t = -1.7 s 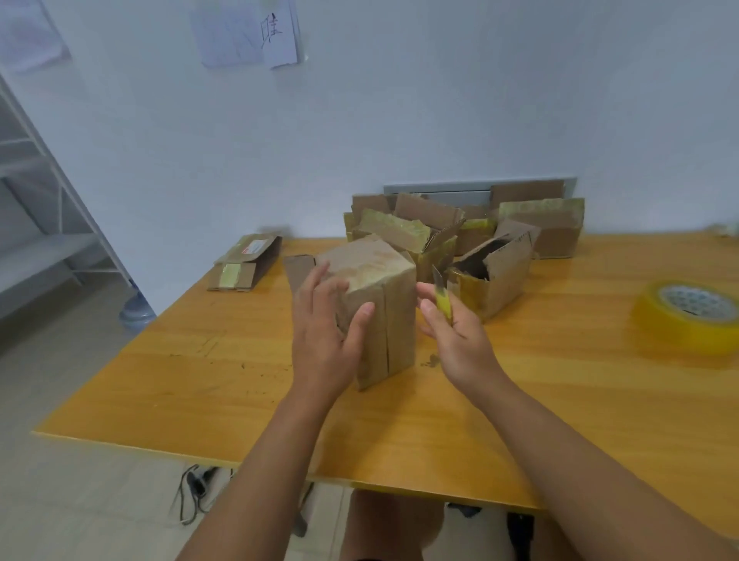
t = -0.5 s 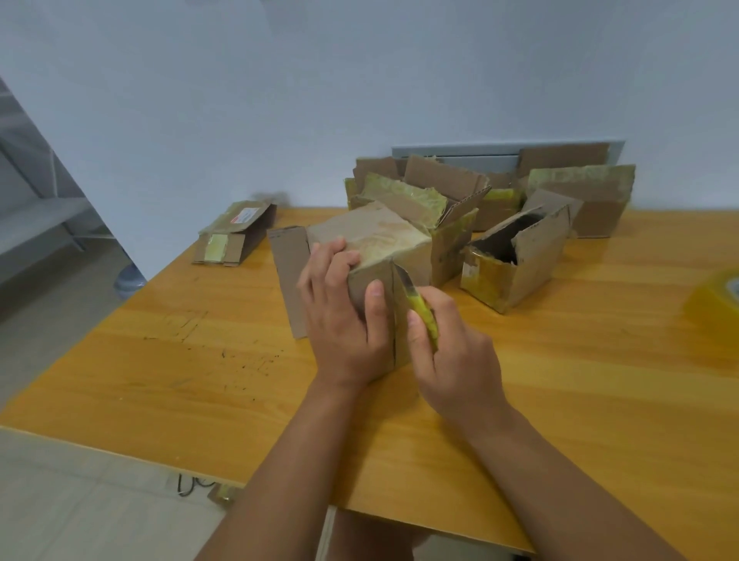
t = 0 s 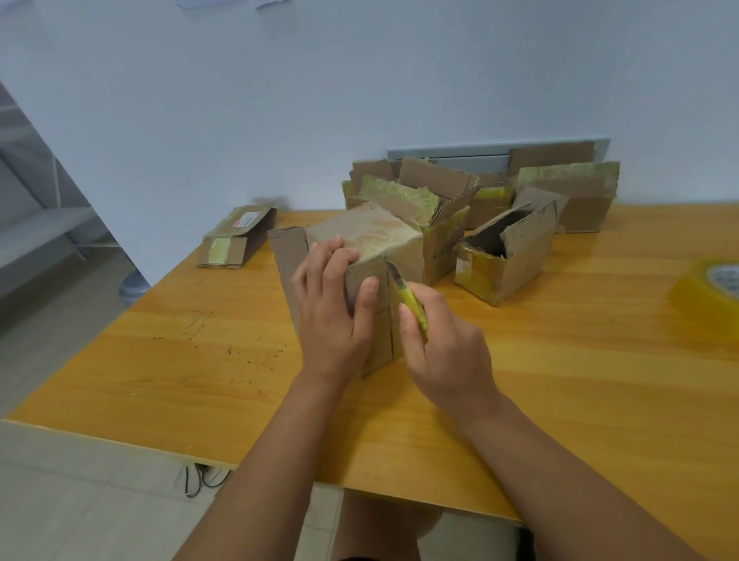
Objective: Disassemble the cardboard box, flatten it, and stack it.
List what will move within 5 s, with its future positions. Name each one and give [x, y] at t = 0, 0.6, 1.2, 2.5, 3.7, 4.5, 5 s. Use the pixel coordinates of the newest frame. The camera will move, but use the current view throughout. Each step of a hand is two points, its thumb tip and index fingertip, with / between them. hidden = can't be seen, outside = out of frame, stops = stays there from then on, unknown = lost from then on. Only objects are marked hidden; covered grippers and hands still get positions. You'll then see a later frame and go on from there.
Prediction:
yellow utility knife: [410, 303] [410, 301] [408, 301] [409, 317] [408, 364] [412, 365] [414, 372]
left hand: [367, 276]/[356, 252] [369, 275]/[357, 251] [368, 277]/[357, 252] [369, 278]/[357, 253] [371, 290]/[352, 254] stops
right hand: [405, 304]/[406, 285] [405, 303]/[409, 283] [404, 305]/[407, 285] [403, 327]/[404, 308] [410, 375]/[410, 354] [407, 371]/[415, 363] [408, 376]/[415, 366]

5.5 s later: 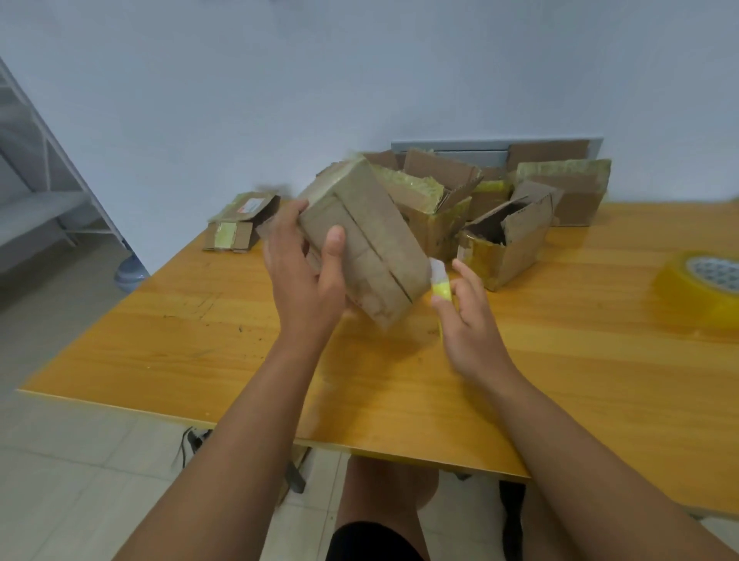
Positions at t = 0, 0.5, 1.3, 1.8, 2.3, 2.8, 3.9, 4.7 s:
brown cardboard box with shipping label: [359, 241] [374, 295] [397, 304] [392, 297] [390, 296] [390, 297] [393, 299] [396, 301]
yellow utility knife: [442, 291] [442, 267] [450, 288] [464, 283] [453, 290] [473, 300] [472, 298] [517, 290]
left hand: [336, 228]/[310, 201] [324, 217]/[312, 222] [425, 319]/[396, 286] [430, 311]/[389, 288] [430, 310]/[390, 289] [432, 313]/[391, 289] [432, 313]/[399, 292] [434, 313]/[406, 277]
right hand: [434, 294]/[428, 298] [430, 262]/[421, 274] [447, 270]/[427, 263] [445, 278]/[440, 271] [439, 287]/[425, 277] [456, 298]/[442, 295] [455, 296]/[443, 291] [498, 284]/[481, 268]

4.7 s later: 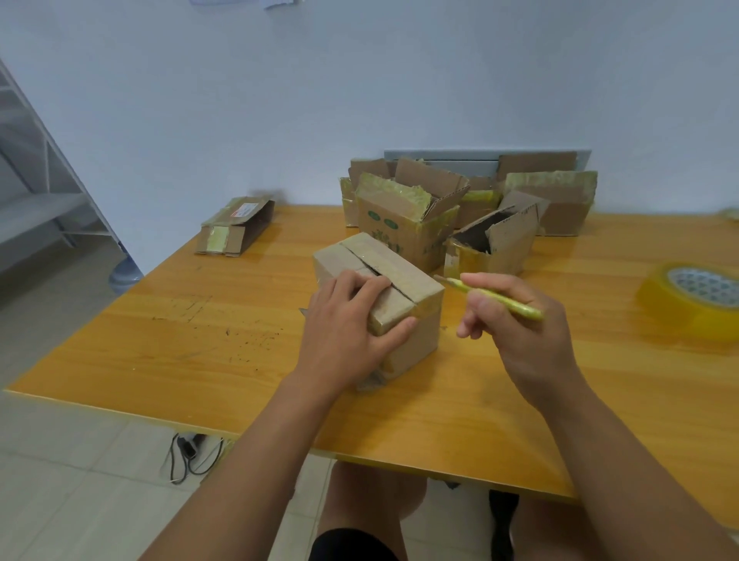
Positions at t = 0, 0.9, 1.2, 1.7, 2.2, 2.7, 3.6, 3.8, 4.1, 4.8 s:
yellow utility knife: [491, 297] [475, 282] [510, 301] [484, 322] [482, 321] [480, 321] [472, 330] [473, 336] [474, 326] [478, 325]
left hand: [413, 319]/[388, 282] [412, 276]/[414, 269] [410, 272]/[424, 260] [407, 270]/[420, 258] [408, 270]/[419, 257] [408, 269]/[418, 257] [407, 269]/[418, 256] [406, 271]/[413, 258] [405, 280]/[415, 263] [414, 278]/[425, 263]
right hand: [472, 291]/[458, 275] [462, 276]/[455, 250] [494, 285]/[493, 279] [466, 307]/[477, 296] [466, 305]/[476, 292] [465, 307]/[474, 294] [457, 317]/[460, 302] [457, 321]/[461, 304] [457, 308]/[462, 296] [458, 308]/[461, 297]

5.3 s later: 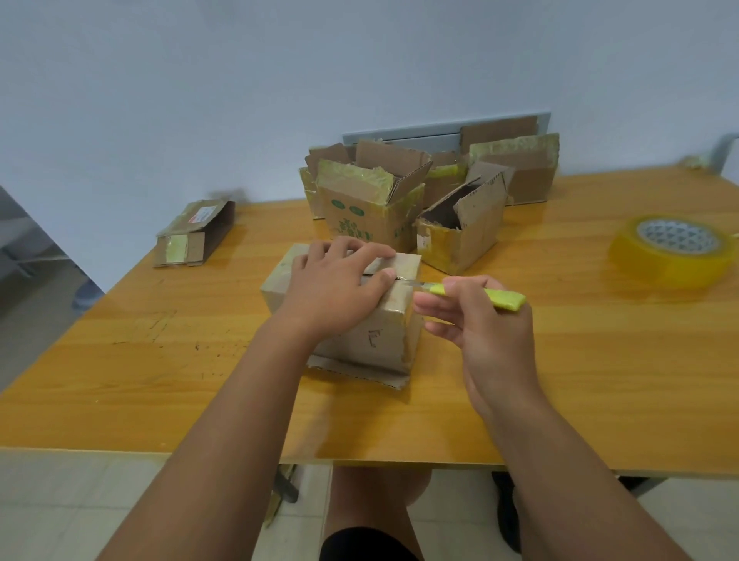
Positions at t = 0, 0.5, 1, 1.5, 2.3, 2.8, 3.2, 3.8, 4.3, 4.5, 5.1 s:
yellow utility knife: [473, 295] [463, 315] [463, 321] [463, 320] [474, 329] [466, 322] [467, 335] [480, 309] [466, 314] [468, 323] [501, 344]
left hand: [388, 264]/[394, 247] [384, 265]/[392, 248] [386, 264]/[389, 245] [386, 264]/[389, 245] [386, 264]/[388, 245] [386, 264]/[390, 244] [387, 263]/[389, 245] [386, 263]/[389, 245] [386, 264]/[389, 245] [386, 263]/[388, 245] [422, 284]/[393, 249]
right hand: [451, 279]/[442, 282] [444, 300]/[448, 286] [444, 304]/[450, 290] [445, 303]/[449, 289] [460, 311]/[459, 298] [447, 308]/[449, 293] [447, 319]/[447, 305] [461, 295]/[461, 282] [445, 300]/[449, 287] [447, 308]/[449, 294] [482, 328]/[475, 314]

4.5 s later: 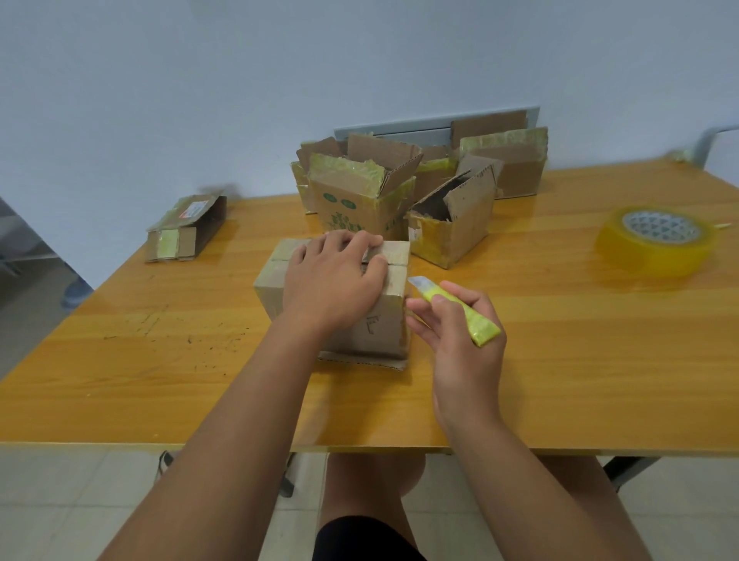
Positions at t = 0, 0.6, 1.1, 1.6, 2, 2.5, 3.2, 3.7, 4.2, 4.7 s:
brown cardboard box with shipping label: [336, 300] [337, 299] [335, 303] [311, 296] [335, 295] [330, 298] [327, 303] stops
yellow utility knife: [456, 310] [488, 329] [419, 227] [439, 273] [473, 278] [440, 300] [444, 286] [445, 289] [448, 275] [449, 277]
left hand: [376, 253]/[379, 236] [411, 273]/[384, 240] [349, 271]/[330, 263] [339, 255]/[327, 252] [367, 298]/[371, 273] [369, 253]/[376, 249] [367, 251]/[371, 248] [368, 251]/[371, 247] [367, 252]/[372, 250] [370, 253]/[374, 252]
right hand: [436, 296]/[438, 282] [469, 314]/[463, 301] [400, 216]/[401, 203] [420, 261]/[420, 246] [453, 265]/[447, 249] [420, 287]/[426, 272] [427, 273]/[428, 260] [429, 274]/[427, 262] [427, 269]/[421, 259] [429, 267]/[424, 259]

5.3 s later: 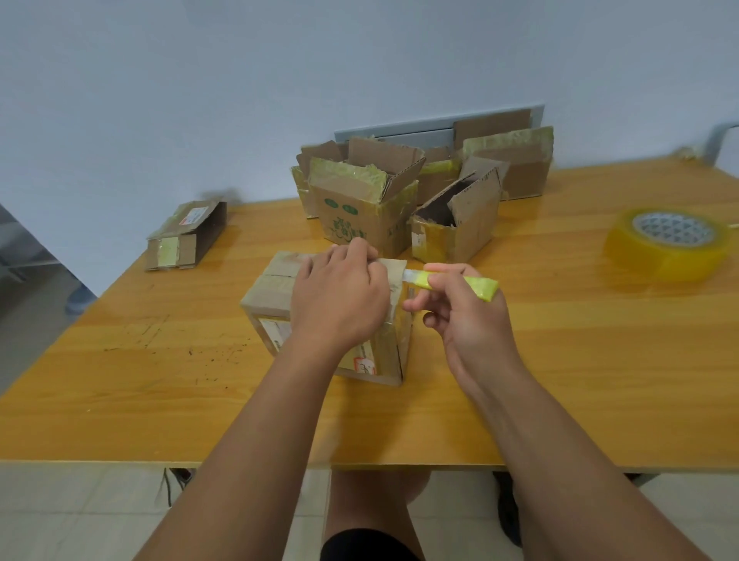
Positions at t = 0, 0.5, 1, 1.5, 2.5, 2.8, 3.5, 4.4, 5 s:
yellow utility knife: [454, 283] [454, 295] [453, 290] [461, 296] [450, 296] [458, 304] [399, 258] [406, 252] [415, 252]
left hand: [370, 262]/[376, 259] [366, 259]/[375, 258] [367, 266]/[370, 249] [375, 273]/[380, 253] [371, 263]/[377, 259] [368, 256]/[377, 257] [366, 254]/[360, 259] [283, 270]/[289, 255] [278, 261]/[287, 256]
right hand: [430, 280]/[422, 268] [431, 288]/[423, 276] [433, 282]/[426, 271] [440, 285]/[434, 269] [429, 302]/[404, 282] [430, 308]/[407, 285] [371, 278]/[361, 257] [374, 254]/[376, 262] [376, 263]/[382, 250]

